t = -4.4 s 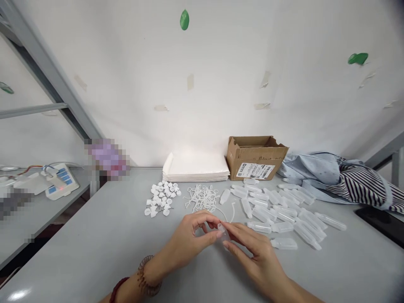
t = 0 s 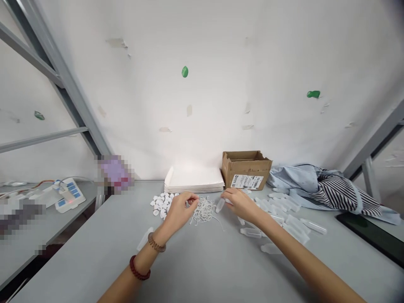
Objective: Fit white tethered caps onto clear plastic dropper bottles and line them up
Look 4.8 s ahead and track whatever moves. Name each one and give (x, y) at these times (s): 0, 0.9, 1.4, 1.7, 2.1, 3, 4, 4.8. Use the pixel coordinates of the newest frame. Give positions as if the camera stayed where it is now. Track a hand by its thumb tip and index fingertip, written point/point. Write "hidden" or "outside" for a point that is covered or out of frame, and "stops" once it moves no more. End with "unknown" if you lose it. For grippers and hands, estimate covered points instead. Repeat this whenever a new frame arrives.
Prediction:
clear plastic dropper bottle: (220, 205) (229, 206) (226, 210) (225, 212) (221, 217) (216, 220) (218, 219) (218, 224)
white plastic cap tether: hidden (210, 208) (207, 207) (196, 210) (201, 209) (206, 214) (211, 214) (222, 210)
left hand: (196, 200)/(199, 203) (210, 216)/(214, 217) (205, 207)/(205, 209) (202, 202)/(199, 204) (207, 209)/(208, 211) (210, 214)/(212, 220) (212, 215)/(215, 218) (217, 224)/(221, 224)
right hand: (227, 202)/(221, 200) (231, 208)/(224, 205) (229, 212)/(224, 209) (228, 213)/(222, 210) (223, 217)/(220, 214) (221, 224)/(218, 221) (224, 223)/(220, 217) (216, 233)/(213, 215)

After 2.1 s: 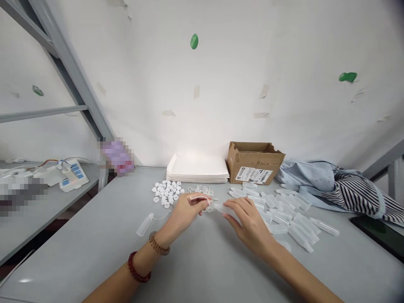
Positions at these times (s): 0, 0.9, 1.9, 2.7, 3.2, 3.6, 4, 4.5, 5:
clear plastic dropper bottle: (223, 209) (218, 211) (220, 208) (221, 214) (225, 228) (210, 240) (196, 250) (165, 250) (147, 227)
white plastic cap tether: (202, 199) (208, 204) (213, 205) (225, 202) (227, 206) (215, 223) (204, 239) (181, 238) (163, 219)
left hand: (209, 199)/(210, 201) (211, 205)/(213, 210) (214, 206)/(216, 209) (219, 216)/(223, 216) (226, 233)/(226, 221) (215, 246)/(218, 235) (201, 266)/(200, 234) (163, 261)/(173, 236) (145, 246)/(156, 217)
right hand: (225, 209)/(222, 205) (223, 215)/(220, 212) (226, 215)/(222, 208) (217, 224)/(215, 206) (220, 223)/(215, 224) (213, 240)/(212, 242) (210, 242)/(203, 251) (191, 241)/(189, 250) (173, 220)/(172, 226)

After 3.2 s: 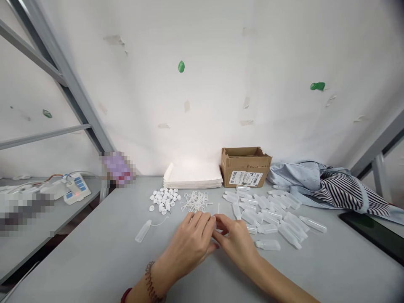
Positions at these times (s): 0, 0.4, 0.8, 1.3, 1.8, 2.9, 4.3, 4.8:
clear plastic dropper bottle: (216, 229) (203, 241) (191, 251) (163, 254) (147, 233) stops
white plastic cap tether: (218, 209) (208, 226) (198, 242) (178, 243) (161, 226) (158, 225) stops
left hand: (218, 234)/(218, 223) (209, 248)/(211, 236) (196, 268)/(194, 237) (161, 265)/(170, 240) (145, 251)/(155, 223) (140, 251)/(152, 217) (136, 247)/(151, 218) (141, 243)/(152, 222)
right hand: (213, 226)/(208, 227) (206, 242)/(205, 243) (203, 244)/(198, 253) (187, 244)/(186, 254) (170, 226)/(170, 232) (153, 230)/(151, 218) (137, 249)/(153, 222) (144, 243)/(154, 226)

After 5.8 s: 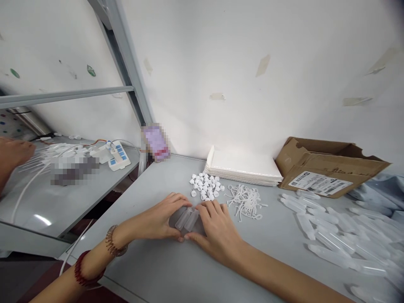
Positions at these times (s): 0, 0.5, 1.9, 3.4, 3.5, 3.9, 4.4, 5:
left hand: (184, 238)/(196, 208) (185, 239)/(193, 210) (179, 234)/(199, 210) (189, 232)/(190, 212) (189, 233)/(190, 213) (188, 231)/(189, 210) (184, 230)/(195, 201) (187, 227)/(192, 208)
right hand: (186, 236)/(194, 211) (189, 231)/(192, 216) (196, 235)/(189, 214) (197, 228)/(191, 210) (197, 227)/(192, 210) (197, 227)/(192, 209) (198, 228)/(194, 209) (195, 226)/(191, 209)

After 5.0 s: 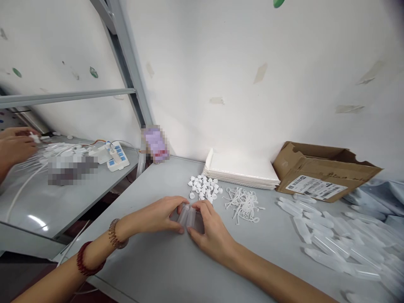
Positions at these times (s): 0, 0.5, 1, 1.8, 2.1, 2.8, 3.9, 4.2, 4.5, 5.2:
clear plastic dropper bottle: (325, 260) (325, 260) (325, 260) (324, 259) (320, 256) (321, 248) (306, 253) (301, 255) (302, 262) (305, 265)
white plastic cap tether: hidden hidden hidden (250, 206) (248, 207) (262, 192) (282, 232) (277, 233) (279, 237) (299, 237)
left hand: (184, 229)/(189, 211) (181, 234)/(190, 203) (221, 207)/(218, 182) (250, 210)/(250, 219) (257, 207)/(254, 209) (261, 198)/(259, 198) (290, 247)/(312, 250) (291, 249)/(308, 254) (296, 255)/(303, 259) (291, 248)/(303, 253)
right hand: (192, 229)/(188, 211) (185, 231)/(190, 204) (298, 225)/(297, 224) (324, 262)/(303, 250) (326, 257)/(303, 251) (312, 245)/(301, 235) (303, 258)/(310, 250) (298, 262)/(304, 251) (293, 264)/(298, 249) (302, 257)/(296, 251)

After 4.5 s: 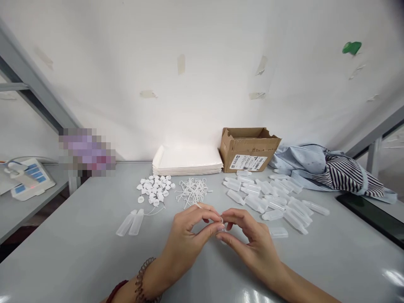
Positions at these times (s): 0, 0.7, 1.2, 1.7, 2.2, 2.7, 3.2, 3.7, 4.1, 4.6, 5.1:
clear plastic dropper bottle: (223, 227) (224, 229) (227, 228) (228, 234) (228, 235) (219, 246) (156, 242) (143, 231) (145, 231) (142, 226) (140, 225)
white plastic cap tether: (208, 213) (222, 207) (225, 199) (220, 198) (223, 199) (216, 210) (161, 214) (154, 209) (159, 209) (155, 213) (156, 213)
left hand: (221, 223)/(223, 224) (216, 218)/(223, 220) (228, 241)/(229, 215) (223, 242)/(230, 215) (222, 245)/(232, 214) (208, 253)/(224, 232) (150, 250)/(164, 230) (135, 239)/(154, 216) (139, 239)/(154, 219) (138, 237)/(149, 216) (137, 237)/(149, 216)
right hand: (219, 231)/(222, 217) (221, 224)/(223, 219) (224, 221)/(229, 216) (229, 223)/(228, 207) (230, 215)/(222, 220) (219, 227)/(220, 230) (154, 228)/(160, 233) (151, 204)/(154, 224) (153, 211)/(156, 223) (159, 214)/(158, 219) (165, 212)/(160, 220)

